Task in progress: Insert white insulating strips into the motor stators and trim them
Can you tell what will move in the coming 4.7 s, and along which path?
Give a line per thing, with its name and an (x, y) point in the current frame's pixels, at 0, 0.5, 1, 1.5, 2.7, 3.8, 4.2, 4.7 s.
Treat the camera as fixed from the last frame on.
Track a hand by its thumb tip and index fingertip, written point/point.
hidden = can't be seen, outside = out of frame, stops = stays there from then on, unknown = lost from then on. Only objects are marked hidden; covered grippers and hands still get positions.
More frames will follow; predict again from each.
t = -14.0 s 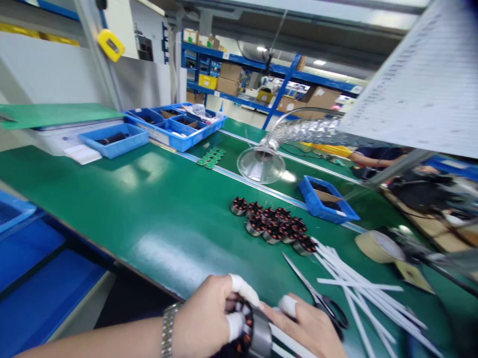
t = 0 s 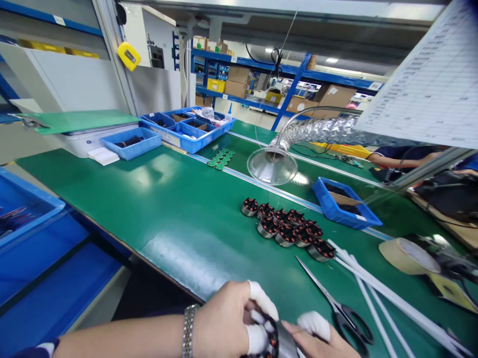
copper-wound motor stator: (276, 341) (271, 340) (275, 331) (251, 253) (244, 255) (243, 254) (240, 261) (248, 266)
black-handled scissors: (334, 303) (334, 303) (334, 303) (340, 305) (284, 277) (258, 310) (291, 302) (293, 303)
bunch of white insulating strips: (300, 352) (299, 352) outside (315, 240) (286, 226) (261, 212) (234, 231) (264, 245)
left hand: (267, 345)/(273, 318) (264, 346)/(271, 318) (263, 319)/(270, 301) (256, 277)/(255, 224) (258, 247)/(257, 246) (247, 212)/(242, 216) (239, 238)/(235, 237) (248, 275)/(258, 260)

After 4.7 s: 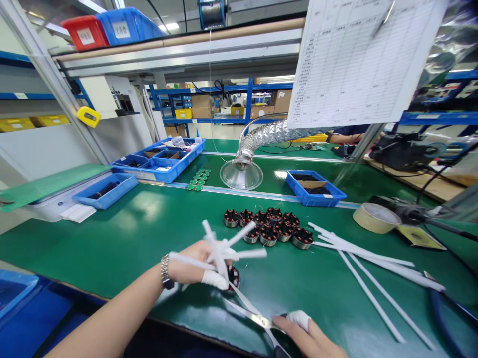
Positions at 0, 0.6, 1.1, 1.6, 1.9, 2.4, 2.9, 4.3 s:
copper-wound motor stator: (230, 279) (237, 283) (235, 282) (236, 281) (236, 281) (236, 281) (213, 251) (167, 223)
copper-wound motor stator: (231, 218) (231, 218) (231, 218) (231, 218) (231, 218) (231, 218) (231, 218) (230, 294)
black-handled scissors: (282, 302) (285, 303) (271, 287) (285, 291) (299, 311) (286, 311) stops
bunch of white insulating strips: (219, 255) (247, 244) (245, 244) (228, 223) (313, 235) (323, 271) stops
white insulating strip: hidden hidden hidden hidden hidden (299, 286) (299, 286) (264, 299)
left hand: (226, 289)/(236, 270) (252, 268)/(252, 263) (254, 270)/(251, 264) (241, 234)/(242, 244) (296, 254)/(296, 250) (277, 278)/(282, 255) (218, 260)/(217, 258) (226, 280)/(234, 282)

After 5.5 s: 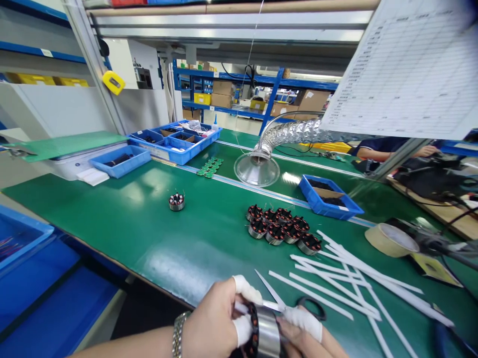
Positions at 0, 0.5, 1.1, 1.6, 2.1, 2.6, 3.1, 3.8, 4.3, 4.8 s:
copper-wound motor stator: (261, 332) (260, 339) (247, 309) (228, 269) (247, 286) (267, 322) (260, 333) (236, 286) (238, 279) (271, 324)
white insulating strip: hidden hidden (280, 306) (275, 255) (301, 285) (334, 309) (320, 348) (293, 274) (301, 292) (334, 309)
white insulating strip: (310, 294) (310, 294) (310, 294) (295, 274) (271, 294) hidden hidden (289, 283) (296, 286) (329, 312)
white insulating strip: hidden hidden hidden hidden hidden hidden hidden (348, 296) (275, 292) (315, 348)
left hand: (260, 330)/(258, 304) (253, 340)/(264, 320) (242, 304)/(248, 285) (232, 268)/(232, 251) (244, 288)/(248, 265) (257, 316)/(263, 297) (250, 331)/(259, 307) (239, 285)/(242, 265) (243, 279)/(245, 266) (266, 332)/(267, 304)

